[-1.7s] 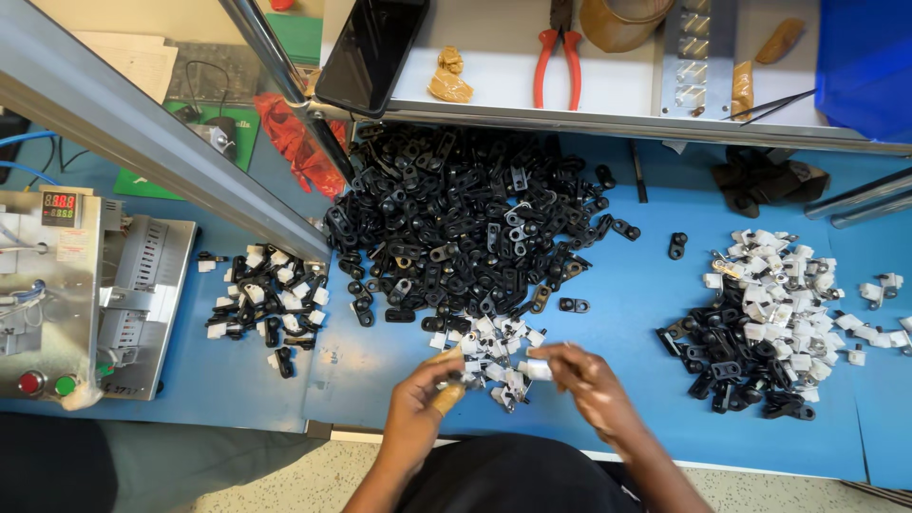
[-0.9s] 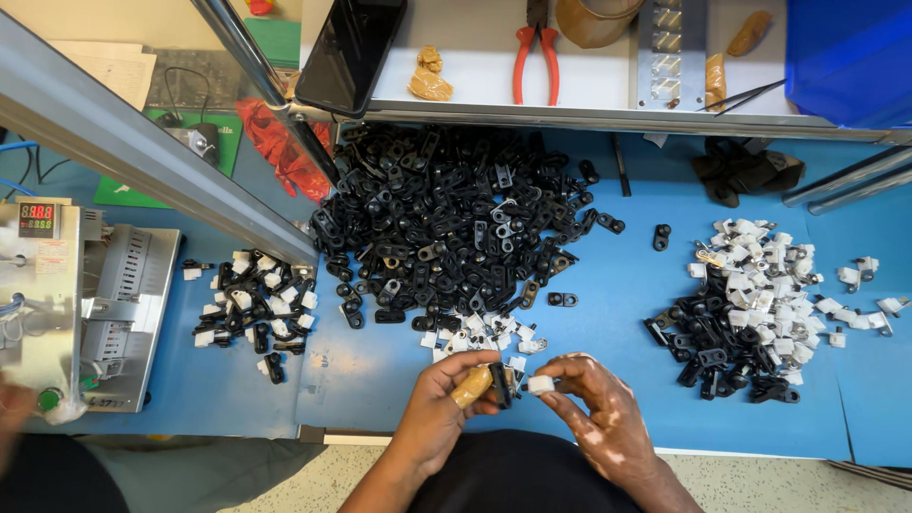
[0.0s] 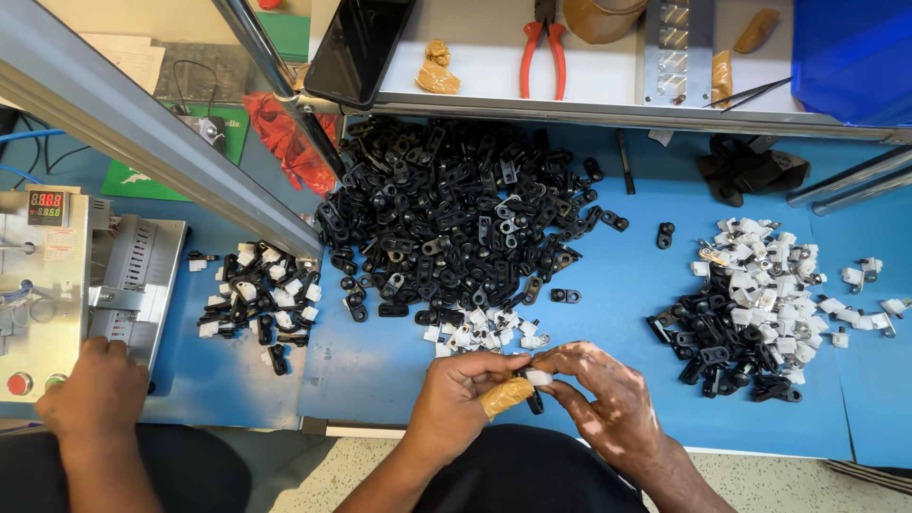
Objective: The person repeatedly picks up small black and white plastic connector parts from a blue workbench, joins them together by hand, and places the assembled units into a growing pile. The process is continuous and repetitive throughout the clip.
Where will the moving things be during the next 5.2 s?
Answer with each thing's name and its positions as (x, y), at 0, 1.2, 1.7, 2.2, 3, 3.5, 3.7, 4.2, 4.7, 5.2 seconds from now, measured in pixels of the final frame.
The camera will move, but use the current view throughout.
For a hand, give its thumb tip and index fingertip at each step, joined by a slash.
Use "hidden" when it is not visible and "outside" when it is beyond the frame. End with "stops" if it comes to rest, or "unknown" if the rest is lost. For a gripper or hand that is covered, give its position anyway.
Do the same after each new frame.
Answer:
black plastic connector link: (530, 390) (528, 361) (516, 351) (532, 381) (481, 354) hidden hidden hidden hidden hidden
white connector with metal tab: (539, 376) (543, 367) (551, 359) (515, 412) (477, 373) hidden hidden hidden hidden hidden
black plastic connector link: (426, 316) (426, 316) (426, 316) (426, 316) (426, 316) (426, 316) (440, 327) (477, 358) (501, 365) (507, 354)
white connector with metal tab: hidden hidden hidden hidden hidden hidden (509, 328) (505, 341) (484, 349) (494, 326)
left hand: (525, 387)/(531, 356) (517, 377)/(513, 354) (493, 370)/(491, 341) (517, 388)/(518, 351) (465, 360)/(471, 348) (336, 312)/(327, 288) (390, 321)/(405, 292) (440, 344)/(455, 336) (468, 345)/(482, 351) (478, 343)/(480, 312)
right hand: (541, 383)/(540, 361) (534, 386)/(548, 355) (530, 364)/(535, 344) (495, 428)/(532, 397) (473, 404)/(485, 355) (507, 354)/(515, 334) (508, 340)/(509, 323) (507, 349)/(504, 333) (501, 356)/(483, 344) (496, 344)/(492, 316)

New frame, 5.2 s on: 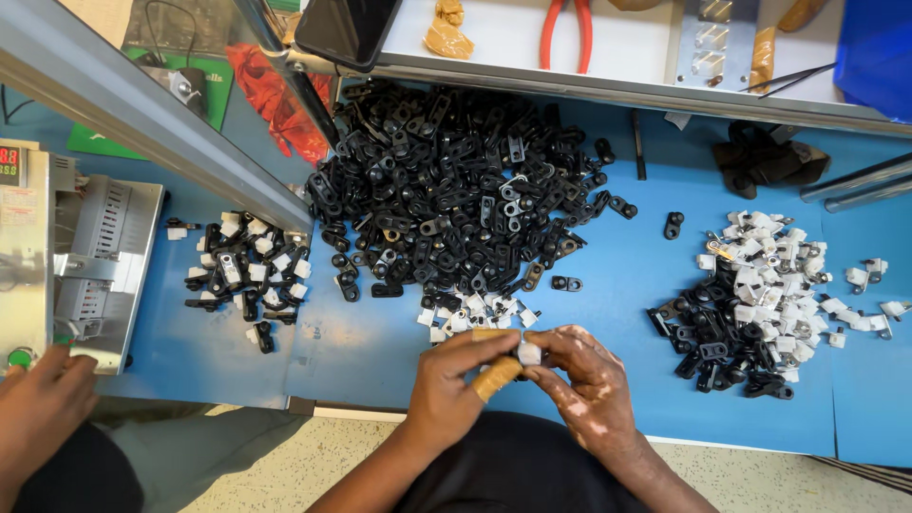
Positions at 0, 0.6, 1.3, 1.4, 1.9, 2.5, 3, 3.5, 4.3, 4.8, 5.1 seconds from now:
black plastic connector link: (517, 359) (528, 362) (515, 372) (504, 369) (479, 364) (469, 363) (487, 377) (500, 369) (285, 315) hidden hidden
white connector with metal tab: (529, 352) (544, 357) (535, 374) (522, 372) (497, 371) (462, 398) (472, 406) (485, 402) (302, 311) hidden hidden
white connector with metal tab: hidden hidden hidden hidden hidden hidden hidden hidden hidden (523, 324) (511, 420)
left hand: (509, 371)/(514, 335) (522, 359)/(520, 340) (501, 376)/(497, 349) (487, 365)/(486, 351) (438, 369)/(440, 352) (454, 372)/(450, 342) (455, 381)/(467, 362) (472, 379)/(474, 350) (291, 321)/(285, 300) (423, 318)/(442, 303) (413, 313)/(419, 296)
right hand: (530, 373)/(526, 341) (541, 372)/(552, 349) (515, 386)/(526, 364) (504, 383)/(515, 364) (480, 375)/(485, 361) (453, 411)/(468, 383) (454, 421)/(487, 394) (475, 425)/(520, 375) (500, 354)/(516, 325) (524, 331)/(524, 318) (522, 440)/(515, 437)

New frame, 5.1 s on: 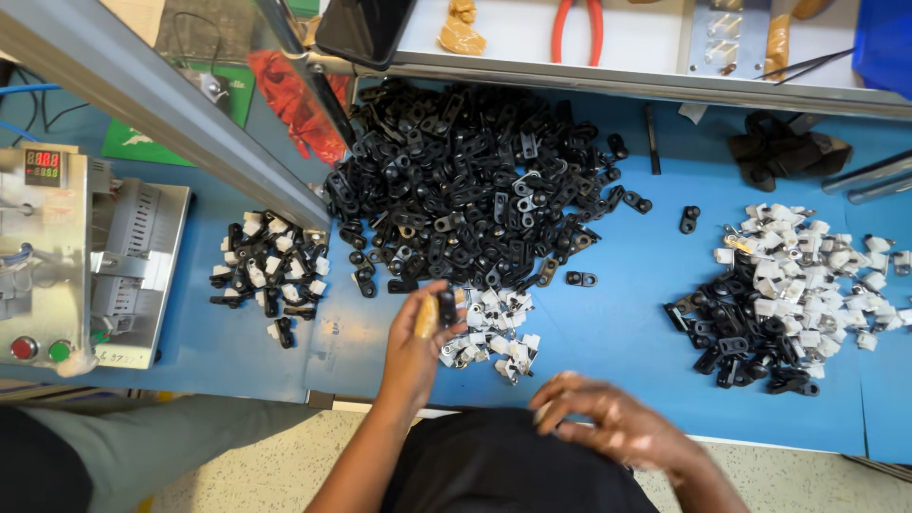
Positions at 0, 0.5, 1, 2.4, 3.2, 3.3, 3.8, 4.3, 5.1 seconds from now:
black plastic connector link: (447, 306) (505, 364) (511, 385) (531, 381) (521, 370) (515, 380) (522, 376) hidden hidden
white connector with metal tab: (543, 415) (539, 360) (524, 375) (548, 389) (519, 405) (522, 405) (511, 406) hidden hidden
left hand: (440, 307)/(445, 290) (494, 349)/(509, 337) (502, 366)/(512, 361) (514, 385)/(508, 372) (501, 377)/(501, 356) (500, 382)/(500, 358) (498, 380)/(503, 362) (306, 303)/(278, 287) (464, 363)/(469, 328)
right hand: (555, 435)/(547, 432) (541, 373)/(538, 352) (537, 379)/(527, 371) (524, 396)/(534, 377) (516, 412)/(528, 382) (515, 418)/(537, 390) (495, 425)/(525, 388) (484, 386)/(483, 359) (485, 355)/(488, 332)

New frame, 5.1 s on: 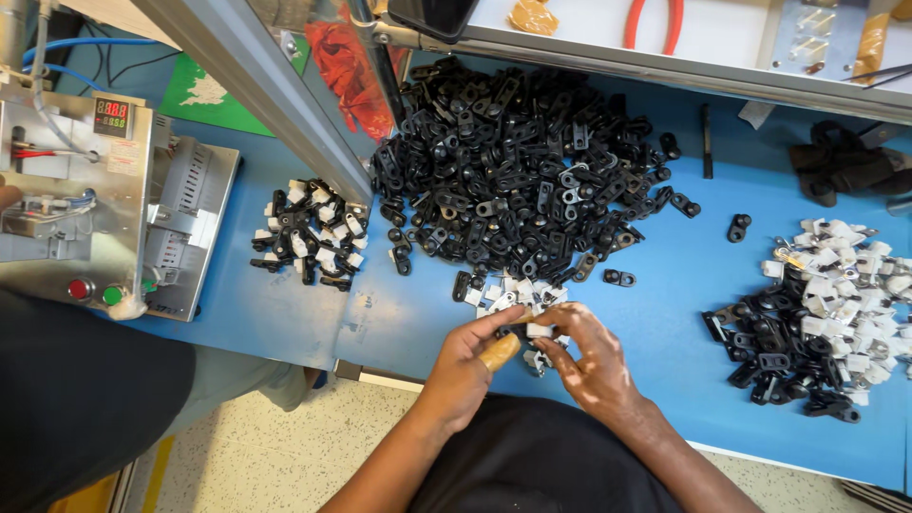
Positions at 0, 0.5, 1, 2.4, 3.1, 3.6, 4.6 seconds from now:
black plastic connector link: (510, 332) (555, 356) (540, 374) (580, 378) (568, 343) (595, 374) hidden
white connector with metal tab: (539, 331) (576, 342) (567, 371) (603, 381) (586, 374) (594, 397) hidden
left hand: (512, 346)/(519, 313) (533, 342)/(548, 329) (535, 348)/(544, 357) (566, 368)/(558, 337) (561, 351)/(550, 315) (569, 361)/(572, 342) (353, 281)/(352, 271)
right hand: (537, 341)/(543, 317) (571, 354)/(574, 330) (570, 374)/(566, 362) (571, 386)/(583, 374) (565, 385)/(586, 361) (559, 419)/(612, 388) (582, 333)/(587, 314)

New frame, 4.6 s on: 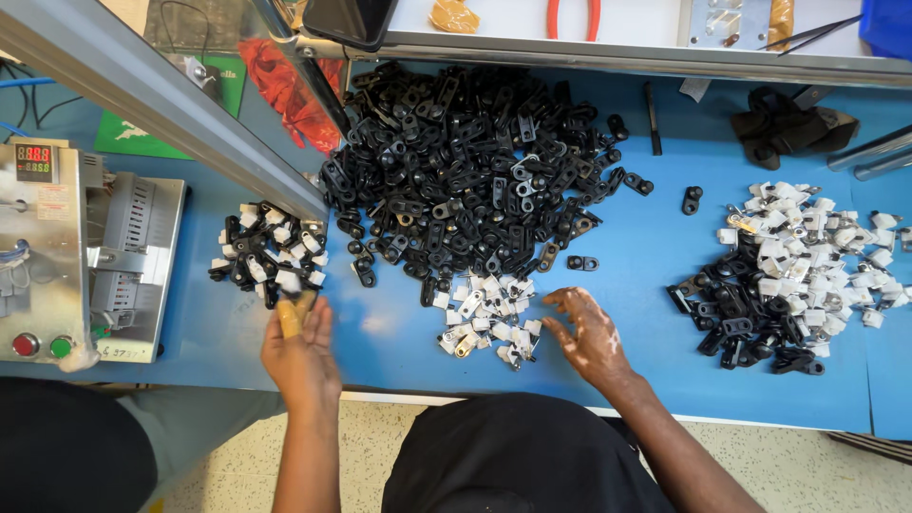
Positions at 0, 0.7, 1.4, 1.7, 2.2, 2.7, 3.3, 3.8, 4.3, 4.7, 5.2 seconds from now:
black plastic connector link: hidden hidden (423, 289) (490, 318) (522, 362) (517, 388) (509, 357) (506, 392) (523, 365) (514, 347) (556, 384)
white connector with metal tab: hidden hidden (554, 343) (549, 337) (531, 365) (516, 389) (505, 394) (515, 427) (566, 402) (540, 407) (548, 438)
left hand: (301, 303)/(300, 293) (429, 289)/(429, 263) (440, 288)/(429, 278) (490, 341)/(488, 304) (501, 360)/(513, 330) (506, 361)/(516, 344) (512, 364)/(504, 326) (494, 370)/(497, 347) (505, 361)/(495, 340) (515, 353)/(496, 324) (524, 374)/(528, 351)
right hand: (544, 325)/(547, 305) (545, 320)/(542, 287) (562, 333)/(550, 317) (550, 337)/(544, 315) (541, 354)/(541, 326) (535, 369)/(529, 349) (521, 382)/(532, 355) (523, 390)/(531, 362) (524, 378)/(534, 358) (517, 388)/(525, 352) (519, 419)/(559, 386)

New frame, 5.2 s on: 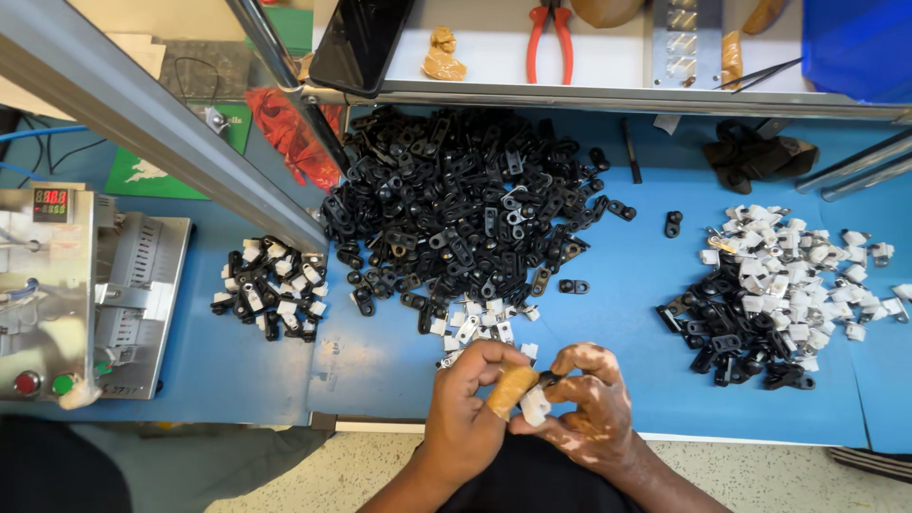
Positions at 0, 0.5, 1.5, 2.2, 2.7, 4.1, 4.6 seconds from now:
black plastic connector link: (546, 379) (520, 368) hidden (281, 385) stops
white connector with metal tab: (534, 406) (514, 388) hidden (279, 396) stops
black plastic connector link: hidden hidden hidden hidden hidden (456, 366) (516, 383)
white connector with metal tab: hidden hidden hidden hidden (505, 336) (528, 362) (537, 370)
left hand: (518, 380)/(520, 358) (493, 360)/(509, 344) (342, 313)/(332, 295) (368, 296)/(358, 276) (365, 300)/(354, 280) (467, 357)/(468, 338) (509, 364)/(521, 362)
right hand: (515, 425)/(551, 391) (507, 413)/(531, 368) (459, 344)/(458, 322) (480, 339)/(471, 319) (510, 341)/(499, 323) (529, 373)/(525, 350) (541, 378)/(541, 357)

